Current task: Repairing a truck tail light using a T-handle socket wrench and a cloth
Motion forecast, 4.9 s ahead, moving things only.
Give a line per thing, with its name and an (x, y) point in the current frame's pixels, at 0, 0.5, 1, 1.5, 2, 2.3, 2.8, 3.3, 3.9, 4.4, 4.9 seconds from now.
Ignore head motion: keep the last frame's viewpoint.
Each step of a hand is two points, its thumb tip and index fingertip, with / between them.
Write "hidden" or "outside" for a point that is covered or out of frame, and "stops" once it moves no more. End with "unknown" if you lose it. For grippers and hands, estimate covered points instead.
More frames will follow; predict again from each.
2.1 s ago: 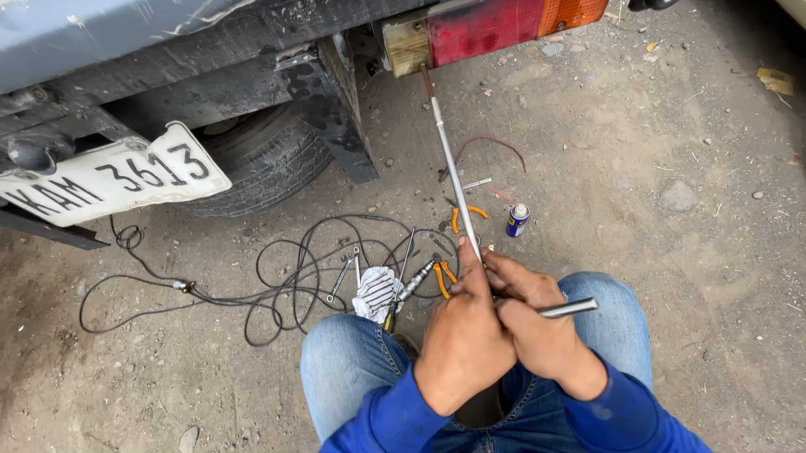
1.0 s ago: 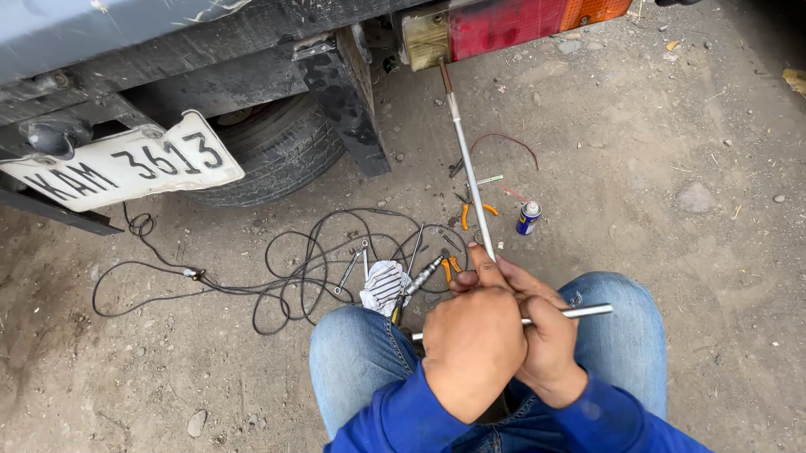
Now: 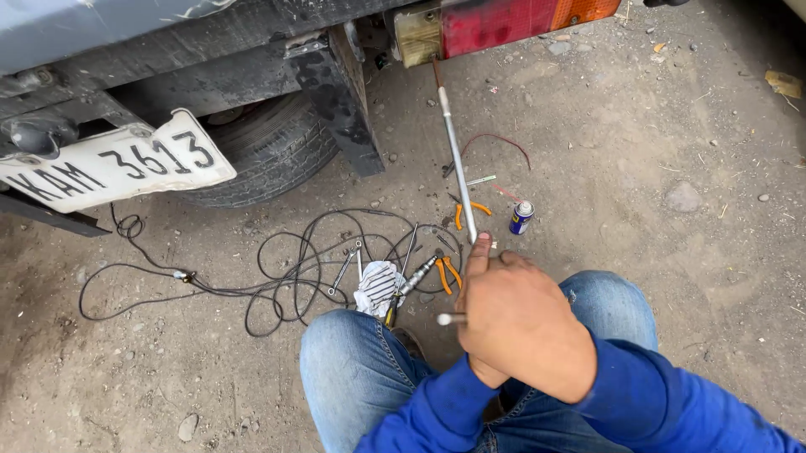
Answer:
left hand: (503, 283)/(483, 248) (490, 299)/(469, 238) (522, 299)/(486, 231) (540, 370)/(480, 336) (485, 304)/(477, 273) (486, 301)/(479, 272) (504, 309)/(487, 244) (488, 305)/(482, 245) (514, 300)/(472, 239) (489, 306)/(469, 239) (515, 310)/(472, 236)
right hand: (484, 295)/(485, 244) (500, 285)/(473, 246) (481, 331)/(493, 244) (473, 312)/(470, 292) (481, 312)/(473, 251) (486, 311)/(473, 247) (516, 288)/(497, 234) (502, 300)/(482, 241) (594, 344)/(630, 294) (548, 281)/(531, 269) (545, 279)/(525, 270)

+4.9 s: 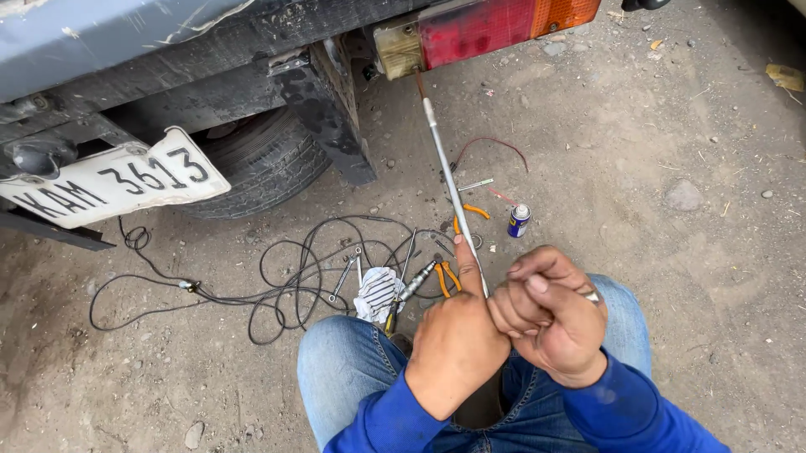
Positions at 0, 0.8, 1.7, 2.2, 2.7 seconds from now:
silver T-handle socket wrench: (457, 205) (447, 196) (437, 200) (446, 213) (442, 211)
left hand: (497, 315)/(454, 242) (486, 315)/(464, 262) (462, 309)/(447, 237) (503, 322)/(453, 239) (497, 312)/(451, 240)
right hand: (518, 285)/(499, 277) (531, 283)/(522, 274) (522, 289)/(515, 280) (434, 306)/(413, 307) (423, 302)/(434, 262)

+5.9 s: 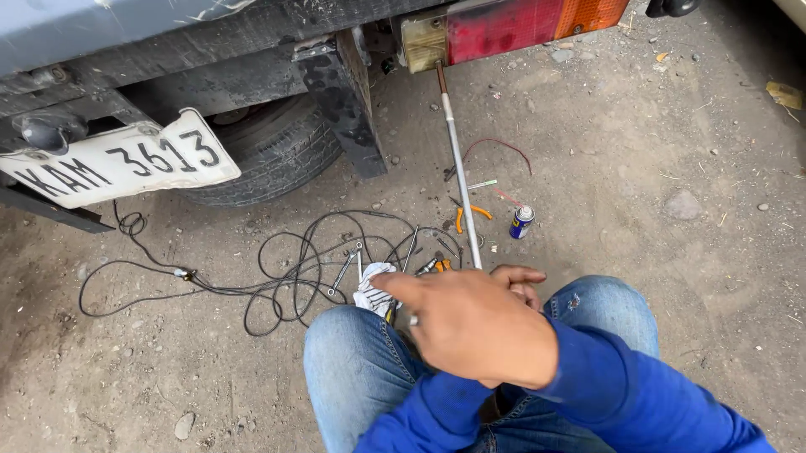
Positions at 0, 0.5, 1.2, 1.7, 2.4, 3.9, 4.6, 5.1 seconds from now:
left hand: (524, 287)/(537, 276) (524, 315)/(520, 305) (551, 290)/(570, 278) (565, 299)/(562, 273) (537, 327)/(539, 316) (486, 314)/(479, 306) (484, 320)/(482, 318) (480, 291)/(471, 282)
right hand: (422, 323)/(377, 281) (457, 296)/(431, 289) (416, 334)/(378, 312) (582, 387)/(559, 371) (515, 289)/(494, 279) (483, 309)/(478, 308) (500, 298)/(496, 302) (442, 301)/(440, 312)

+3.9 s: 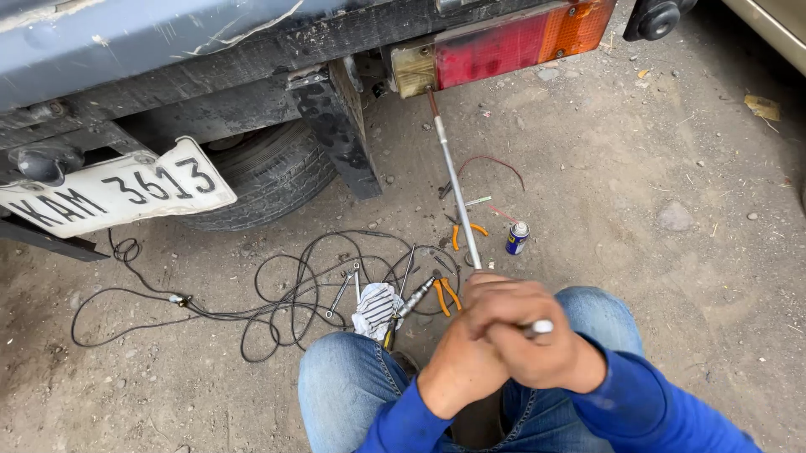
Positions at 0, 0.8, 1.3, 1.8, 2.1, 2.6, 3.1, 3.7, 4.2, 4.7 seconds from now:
left hand: (490, 338)/(483, 330) (488, 345)/(486, 343) (483, 314)/(474, 305) (478, 305)/(467, 302) (507, 333)/(503, 334) (523, 304)/(525, 285) (523, 311)/(532, 292) (521, 316)/(524, 316) (528, 310)/(541, 275) (526, 335)/(492, 259)
right hand: (487, 335)/(482, 334) (504, 323)/(500, 328) (446, 325)/(444, 337) (431, 327)/(427, 327) (517, 303)/(519, 314) (476, 301)/(509, 299) (459, 321)/(454, 327) (473, 317)/(452, 321) (573, 440)/(538, 443) (544, 342)/(501, 311)

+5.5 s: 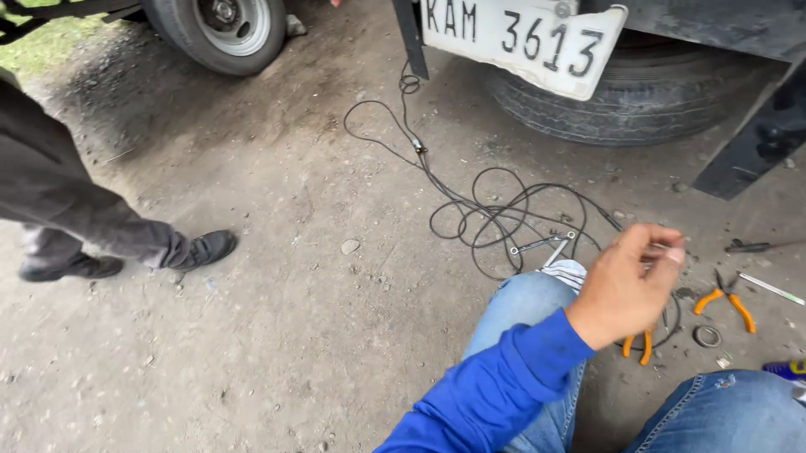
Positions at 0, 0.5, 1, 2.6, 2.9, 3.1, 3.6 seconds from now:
left hand: (682, 267)/(684, 250) outside outside outside outside outside outside

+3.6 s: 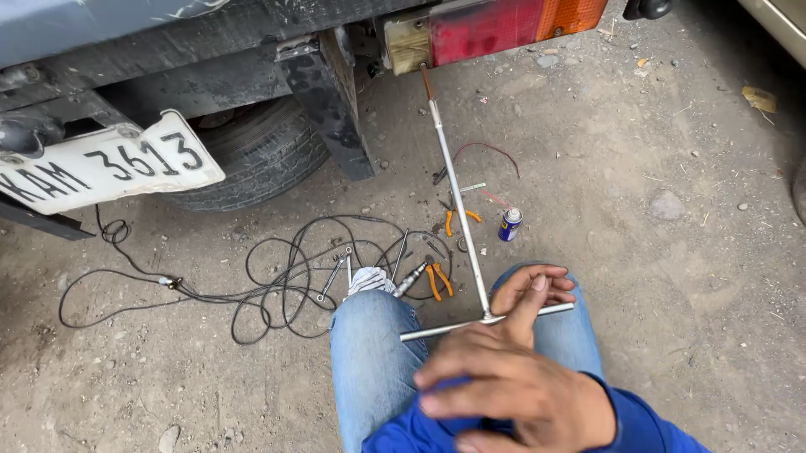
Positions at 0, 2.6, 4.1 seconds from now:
silver T-handle socket wrench: (460, 206) (459, 197) (437, 196)
left hand: (545, 279)/(561, 272) (567, 289)/(578, 287) (446, 288)/(480, 205)
right hand: (469, 421)/(435, 387) (407, 326)/(399, 313) (513, 286)/(478, 254)

